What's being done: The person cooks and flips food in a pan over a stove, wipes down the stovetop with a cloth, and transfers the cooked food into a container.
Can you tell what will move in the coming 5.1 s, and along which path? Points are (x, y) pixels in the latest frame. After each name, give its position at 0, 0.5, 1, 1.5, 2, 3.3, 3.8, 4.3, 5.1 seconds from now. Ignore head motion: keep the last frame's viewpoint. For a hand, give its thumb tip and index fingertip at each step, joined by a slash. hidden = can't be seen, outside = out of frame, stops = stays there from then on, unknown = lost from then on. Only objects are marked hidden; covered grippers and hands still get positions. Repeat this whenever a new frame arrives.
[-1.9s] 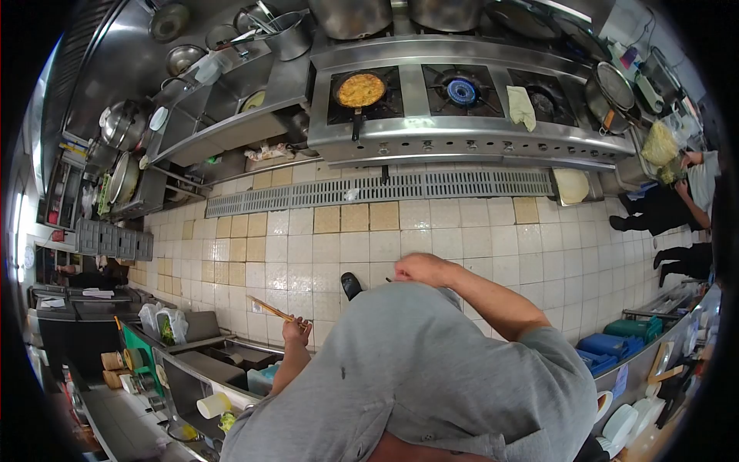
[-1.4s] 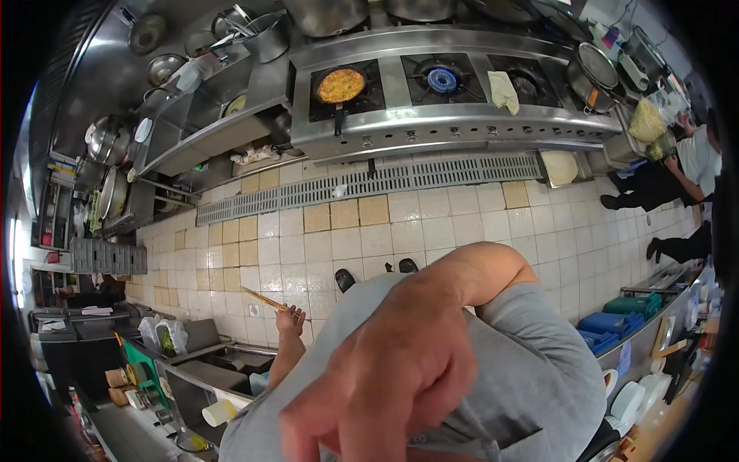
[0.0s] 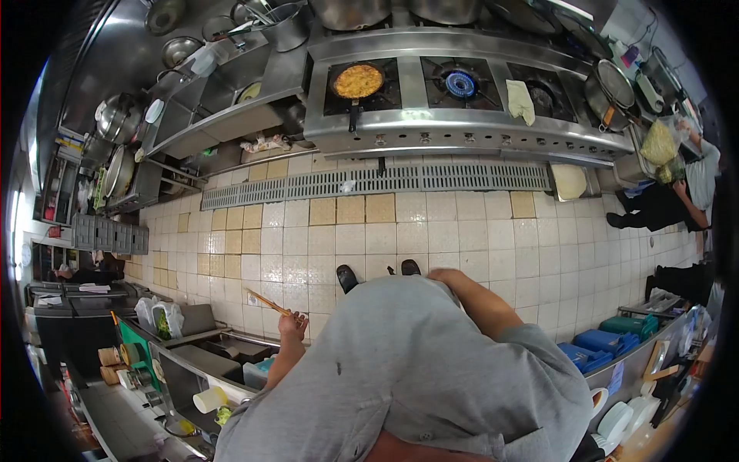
pair of wooden chopsticks: (275, 306) (273, 290) (275, 300) (274, 300) (273, 298) (259, 296) (213, 296) (205, 294) (194, 255)
left hand: (292, 310)/(290, 305) (293, 297)/(289, 292) (294, 306)/(291, 301) (292, 304)/(290, 300) (293, 304)/(290, 300) (277, 301)/(275, 297) (230, 299)/(228, 297) (219, 292)/(219, 290) (208, 257)/(208, 256)
right hand: (423, 277)/(427, 279) (468, 264)/(471, 272) (453, 265)/(457, 271) (456, 263)/(458, 268) (455, 266)/(459, 273) (431, 255)/(440, 266) (353, 226)/(361, 236) (332, 110)/(326, 116) (327, 114)/(320, 121)

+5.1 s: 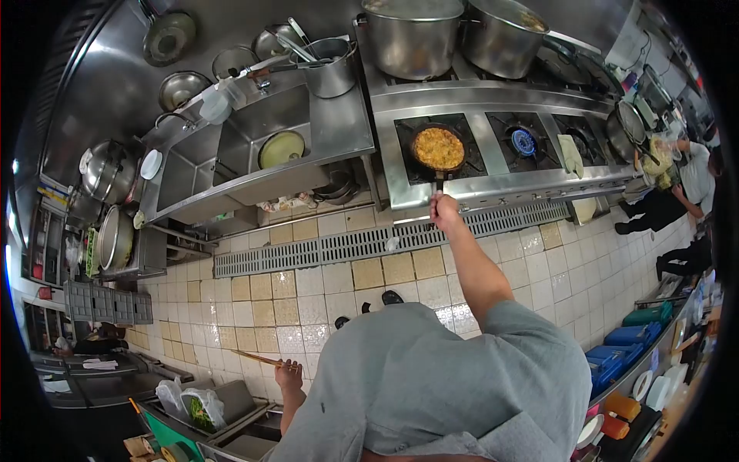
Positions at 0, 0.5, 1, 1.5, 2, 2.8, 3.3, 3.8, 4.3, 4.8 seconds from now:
small black frying pan: (438, 150) (435, 156) (271, 145) (181, 70) (215, 142) (425, 150) (441, 148) stops
round golden omelette: (438, 149) (434, 156) (271, 145) (179, 70) (214, 141) (425, 149) (441, 146) stops
pair of wooden chopsticks: (262, 359) (269, 377) (218, 370) (223, 371) (206, 365) (200, 322) (265, 343) (277, 310) (285, 323) (285, 333)
left hand: (284, 360)/(281, 357) (285, 371)/(283, 368) (228, 366)/(227, 364) (236, 366)/(233, 363) (218, 361)/(218, 359) (216, 325)/(216, 322) (286, 347)/(286, 345) (297, 317)/(294, 313) (306, 330)/(302, 326) (306, 338)/(302, 333)
right hand: (435, 189)/(430, 198) (427, 190)/(421, 200) (266, 179)/(267, 189) (185, 102)/(195, 108) (210, 164)/(211, 174) (410, 190)/(407, 201) (455, 200)/(438, 210) (476, 297)/(480, 308) (458, 256)/(460, 261) (464, 278)/(469, 288)

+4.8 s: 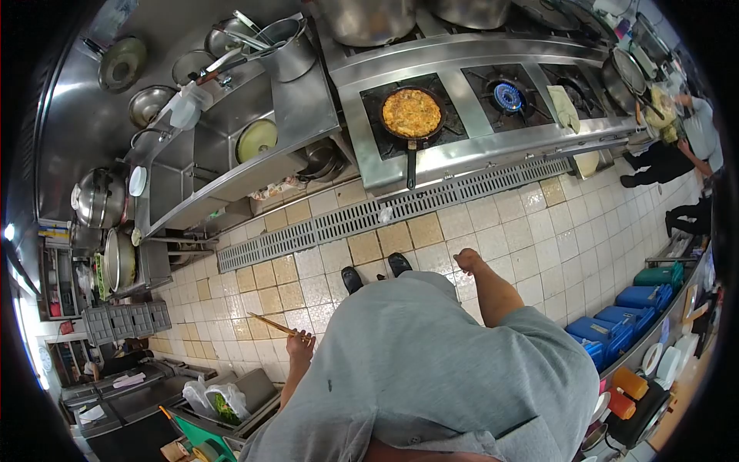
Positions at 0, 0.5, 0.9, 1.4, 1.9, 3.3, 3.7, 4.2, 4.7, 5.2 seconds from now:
small black frying pan: (411, 114) (411, 114) (411, 114) (411, 114) (411, 114) (409, 117) (409, 113) (410, 114) (411, 120) (387, 120)
round golden omelette: (411, 113) (411, 113) (411, 113) (411, 113) (411, 113) (409, 117) (409, 113) (410, 116) (411, 120) (386, 120)
pair of wooden chopsticks: (278, 327) (272, 311) (275, 315) (275, 317) (277, 323) (263, 342) (280, 346) (264, 329) (265, 336) (254, 358)
left hand: (298, 329)/(295, 325) (294, 315)/(292, 310) (295, 319)/(292, 315) (295, 319)/(292, 315) (297, 326)/(294, 321) (284, 342)/(281, 338) (302, 348)/(297, 344) (282, 330)/(280, 325) (284, 336)/(283, 333) (268, 353)/(266, 351)
right hand: (454, 253)/(461, 262) (450, 243)/(455, 251) (456, 247)/(463, 257) (450, 245)/(456, 254) (451, 247)/(457, 254) (394, 161)/(392, 171) (418, 162)/(416, 171) (416, 165)/(416, 173) (411, 166)/(405, 172) (378, 164)/(377, 178)

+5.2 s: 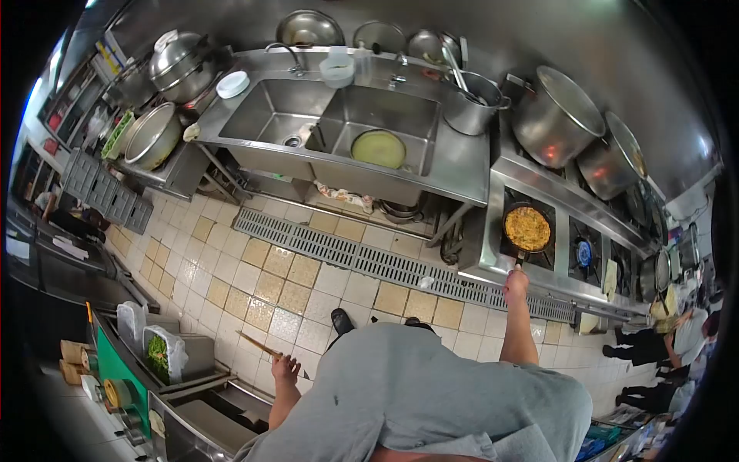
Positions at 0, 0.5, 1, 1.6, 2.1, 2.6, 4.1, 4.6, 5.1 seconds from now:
small black frying pan: (528, 229) (373, 148) (364, 20) (392, 169) (531, 233) (535, 227) stops
round golden omelette: (528, 229) (370, 149) outside (393, 168) (531, 233) (537, 226) stops
pair of wooden chopsticks: (266, 350) (225, 339) (241, 363) (232, 347) (255, 291) (361, 305) (596, 347) (625, 309) (636, 293)
left hand: (286, 354)/(282, 350) (240, 345)/(240, 342) (257, 363)/(255, 359) (248, 350)/(246, 346) (277, 310)/(274, 300) (376, 326)/(373, 320) (600, 365)/(598, 362) (632, 319)/(630, 320) (641, 309)/(640, 312)
right hand: (518, 261)/(512, 270) (384, 180)/(383, 193) (370, 48)/(375, 58) (399, 213)/(395, 225) (525, 267)/(517, 275) (526, 306)/(512, 313) (560, 437)/(556, 437) (617, 383)/(613, 385) (659, 306)/(654, 305)

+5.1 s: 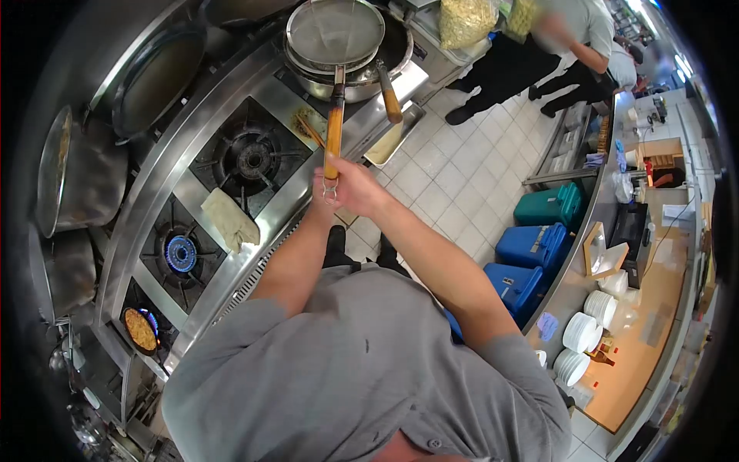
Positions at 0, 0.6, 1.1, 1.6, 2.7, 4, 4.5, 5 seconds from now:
flat mesh strainer with orange wooden handle: (335, 31) outside outside (327, 31) stops
left hand: (332, 164)/(342, 163) (307, 262)/(305, 264) (370, 337)/(364, 335) (348, 384)/(344, 381) (324, 379)/(322, 375) (334, 426)/(334, 423) (358, 437)/(359, 435) (324, 441)/(323, 439)
right hand: (331, 155)/(321, 163) (519, 95)/(528, 63) (480, 107)/(468, 88) (469, 111)/(461, 112) (375, 123)/(381, 107) (278, 376)/(268, 363) (176, 400)/(183, 393) (167, 372)/(174, 378)

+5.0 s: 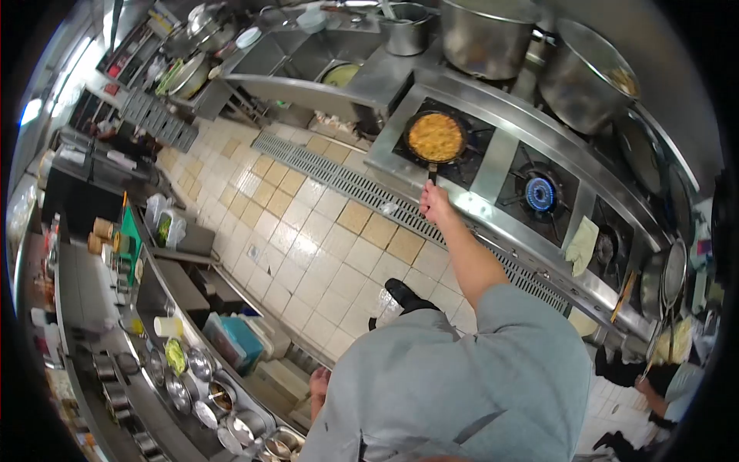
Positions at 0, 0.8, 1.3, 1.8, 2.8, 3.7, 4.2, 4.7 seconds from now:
small black frying pan: (435, 137) (655, 281) (695, 324) (693, 316) (694, 289) (628, 252) (623, 292) (610, 386)
round golden omelette: (435, 136) (654, 276) (693, 319) (691, 311) (677, 284) (675, 277) stops
left hand: (325, 365)/(325, 363) (453, 357)/(453, 349) (650, 370)/(643, 365) (672, 352)/(668, 357) (659, 343)/(658, 341) (473, 355)/(467, 357) (499, 317)/(491, 305) (595, 259)/(593, 242)
right hand: (430, 174)/(426, 184) (642, 350)/(637, 358) (684, 363)/(680, 367) (686, 350)/(683, 354) (682, 334)/(681, 334) (631, 283)/(626, 290) (609, 338)/(605, 346) (584, 413)/(579, 418)

